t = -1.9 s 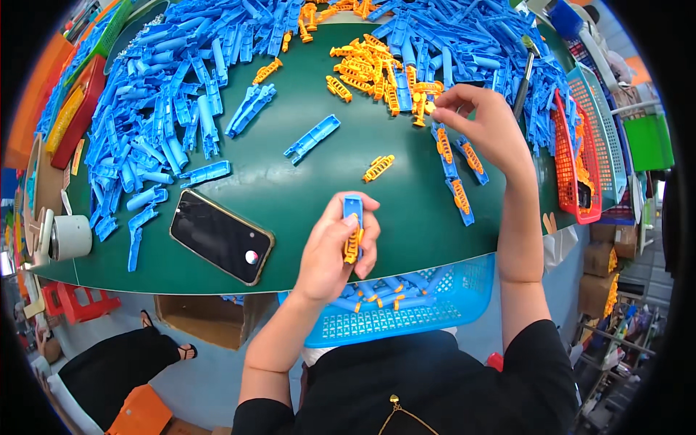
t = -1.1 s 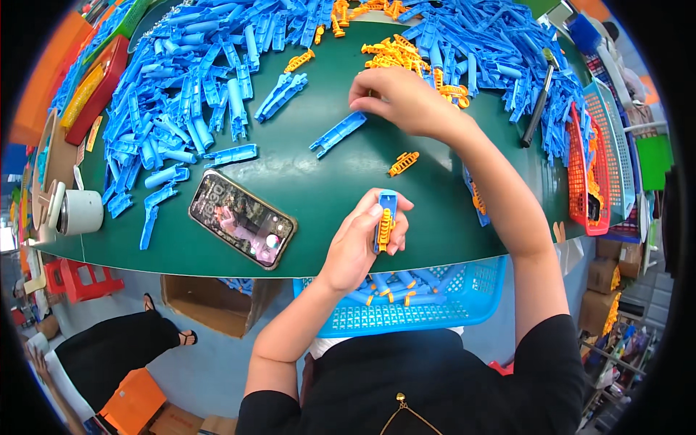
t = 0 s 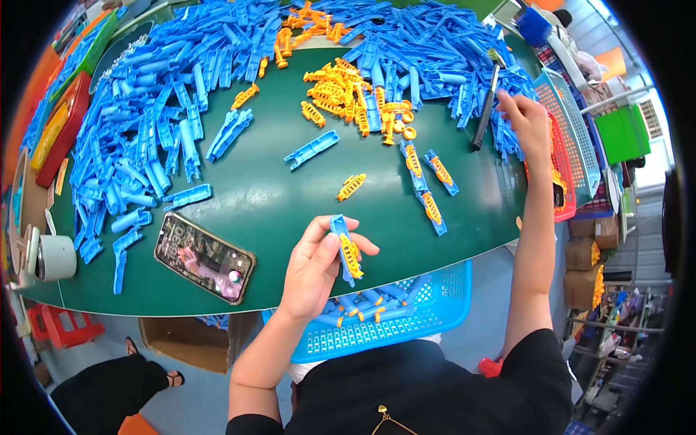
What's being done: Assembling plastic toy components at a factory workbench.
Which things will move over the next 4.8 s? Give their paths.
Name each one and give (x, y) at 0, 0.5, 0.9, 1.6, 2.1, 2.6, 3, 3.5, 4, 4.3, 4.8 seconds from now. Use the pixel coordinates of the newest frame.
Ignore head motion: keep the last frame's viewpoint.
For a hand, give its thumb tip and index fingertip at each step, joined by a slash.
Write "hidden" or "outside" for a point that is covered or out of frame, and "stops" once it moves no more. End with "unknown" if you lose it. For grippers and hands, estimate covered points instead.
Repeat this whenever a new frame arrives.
blue shell with orange spring insert: (346, 250) (368, 250) (329, 254) (338, 263) (339, 273) (340, 279) (337, 289) (335, 291) (338, 286) (336, 278) (327, 282)
blue cover shell: hidden (419, 81) (414, 184) (340, 246) (336, 267) (340, 276) (337, 289) (335, 291) (338, 286) (336, 278) (327, 282)
blue forked half shell: hidden hidden (340, 203) (329, 231) stops
orange spring insert: (351, 187) (351, 187) (365, 222) (367, 237) stops
left hand: (333, 233)/(352, 224) (356, 240)/(368, 222) (313, 245)/(324, 230) (327, 261)/(325, 240) (337, 271)/(331, 242) (326, 291)/(306, 265) (352, 298)/(320, 281) (341, 302)/(316, 275) (340, 300)/(316, 273) (340, 285)/(325, 265) (333, 293)/(318, 268)
right hand: (500, 97)/(498, 110) (417, 93)/(432, 92) (425, 200)/(427, 184) (357, 267)/(346, 242) (358, 286)/(347, 261) (353, 289)/(356, 263) (366, 289)/(368, 264) (357, 313)/(354, 268) (357, 299)/(361, 271) (353, 293)/(356, 270) (350, 302)/(352, 273)

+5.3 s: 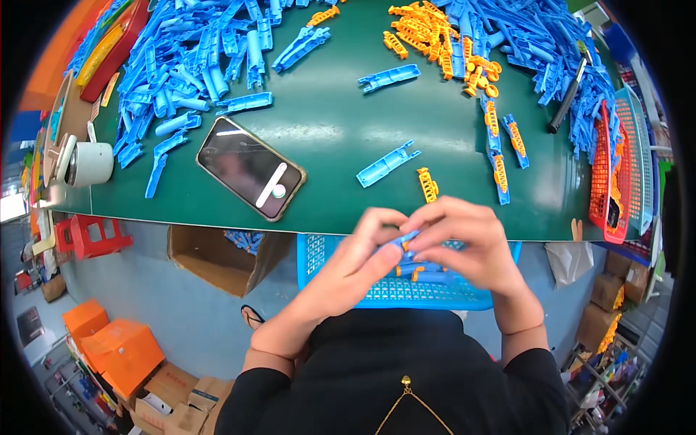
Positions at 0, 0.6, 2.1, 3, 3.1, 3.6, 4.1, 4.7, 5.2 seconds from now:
blue shell with orange spring insert: (400, 243) (420, 258) hidden (330, 269) (330, 266) (377, 289) (348, 359) (353, 358) (361, 354)
blue cover shell: (400, 243) (420, 258) hidden (330, 269) (330, 266) (377, 289) (348, 359) (353, 358) (361, 354)
left hand: (408, 250)/(408, 239) (417, 274)/(422, 256) (375, 259)/(362, 246) (331, 273)/(323, 260) (330, 272)/(320, 261) (366, 296)/(360, 283) (354, 361)/(346, 354) (360, 363)/(354, 352) (329, 336)/(320, 320)
right hand: (422, 261)/(419, 246) (414, 280)/(426, 262) (514, 114)/(514, 109) (458, 273)/(454, 261) (458, 276)/(455, 262) (387, 317)/(383, 291) (373, 366)/(356, 351) (374, 365)/(357, 350) (383, 362)/(366, 345)

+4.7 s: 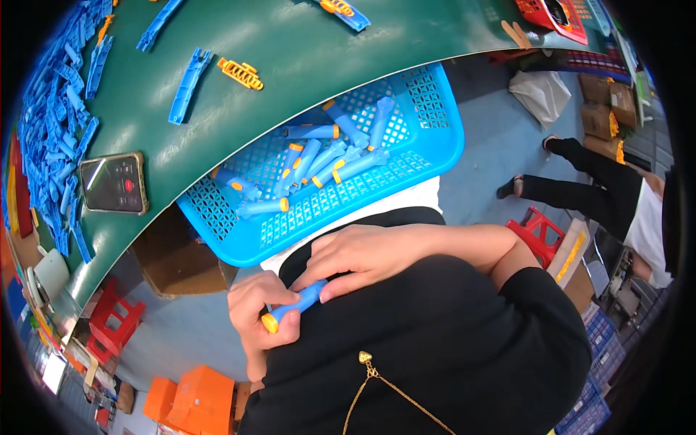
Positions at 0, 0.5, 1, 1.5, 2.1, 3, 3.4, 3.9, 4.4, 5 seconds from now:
blue tube with yellow cap: (361, 165) (361, 165) (361, 165) (354, 160) (297, 204) (301, 226) (319, 247) (349, 202) hidden hidden
blue tube with yellow button: hidden hidden hidden hidden hidden (329, 167) (329, 167) (329, 167) (329, 167) (310, 206)
left hand: (303, 309)/(289, 300) (235, 296)/(228, 281) (254, 239)/(247, 238) (150, 237)/(117, 217) (257, 200)/(300, 156) (304, 240)/(284, 209) (316, 265)/(295, 249) (270, 234)/(257, 222) (283, 193)/(275, 177) (290, 223)/(271, 201)
right hand: (328, 304)/(303, 293) (333, 296)/(303, 284) (374, 151)/(367, 134) (365, 167)/(354, 151) (297, 186)/(292, 211) (303, 236)/(308, 239) (324, 269)/(324, 248) (361, 211)/(341, 190) (383, 148)/(375, 137) (327, 207)/(312, 187)

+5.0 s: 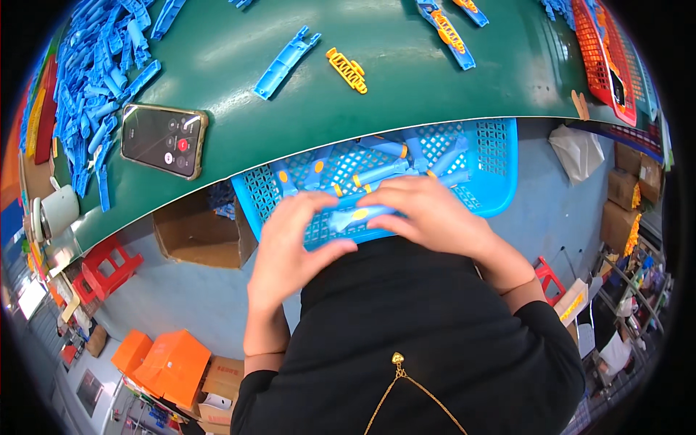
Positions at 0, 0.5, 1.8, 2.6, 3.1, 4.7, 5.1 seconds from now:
blue tube with yellow button: (362, 216) (375, 202) hidden hidden hidden hidden hidden
blue tube with yellow cap: hidden hidden (278, 188) (337, 183) hidden hidden hidden
left hand: (340, 229)/(327, 204) (348, 222)/(349, 199) (276, 202)/(263, 187) (351, 202)/(348, 167) (444, 144)/(444, 135) (372, 137)/(372, 104) (353, 136)/(383, 108)
right hand: (380, 222)/(370, 200) (409, 216)/(401, 182) (560, 182)/(518, 172) (561, 171)/(530, 168) (512, 68)/(509, 53) (389, 146)/(393, 55) (389, 153)/(378, 62)

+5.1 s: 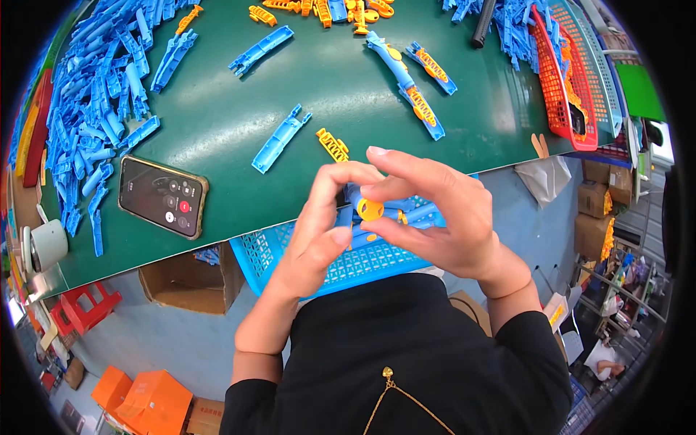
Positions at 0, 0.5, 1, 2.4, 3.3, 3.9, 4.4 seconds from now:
light blue tube with yellow button: (389, 59) (389, 59) (389, 59) (397, 171) (376, 83) stops
blue shell with orange spring insert: (423, 111) (423, 111) (423, 111) (378, 142) (302, 160) (335, 169) (355, 181)
blue cover shell: hidden hidden hidden hidden hidden (427, 105) (358, 163)
blue half shell: hidden hidden hidden hidden hidden (399, 111) (425, 123)
left hand: (351, 216)/(371, 185) (365, 201)/(374, 199) (388, 211)/(371, 217) (374, 154)/(377, 119) (298, 149)/(325, 128) (305, 154)/(326, 131) (346, 178)/(340, 146)
right hand: (376, 224)/(373, 159) (369, 222)/(378, 160) (432, 154)/(429, 133) (399, 157)/(397, 131) outside (421, 113)/(415, 87) (373, 182)/(365, 156)

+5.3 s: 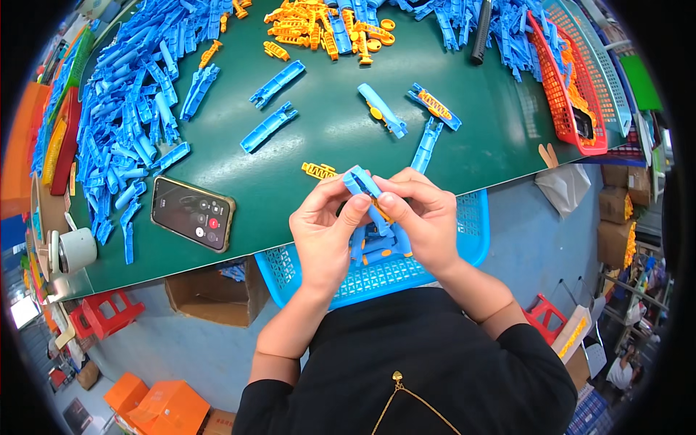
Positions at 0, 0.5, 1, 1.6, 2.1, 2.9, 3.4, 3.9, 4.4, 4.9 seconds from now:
blue shell with orange spring insert: (369, 203) (365, 213) (361, 223) (362, 218) (368, 218) (376, 222) (347, 206) (360, 205) (366, 201) (365, 200)
blue cover shell: (368, 190) (366, 207) (361, 220) (362, 218) (368, 218) (376, 222) (347, 206) (360, 205) (366, 201) (365, 200)
round yellow end cap: (373, 45) (373, 45) (373, 45) (373, 45) (373, 45) (373, 45) (373, 45) (375, 42) (396, 43) (368, 198)
left hand: (364, 198)/(356, 174) (359, 222)/(353, 191) (347, 235)/(335, 200) (362, 222)/(354, 193) (370, 219)/(366, 197) (347, 226)/(359, 195) (348, 216)/(342, 200) (368, 208)/(365, 186) (372, 205)/(367, 183) (368, 208)/(362, 180)
right hand: (384, 200)/(374, 179) (371, 235)/(368, 199) (366, 238)/(367, 207) (382, 226)/(379, 198) (379, 224)/(377, 200) (385, 235)/(384, 198) (386, 73)/(385, 57) (376, 48)/(386, 36) (395, 48)/(406, 37) (388, 208)/(371, 189)

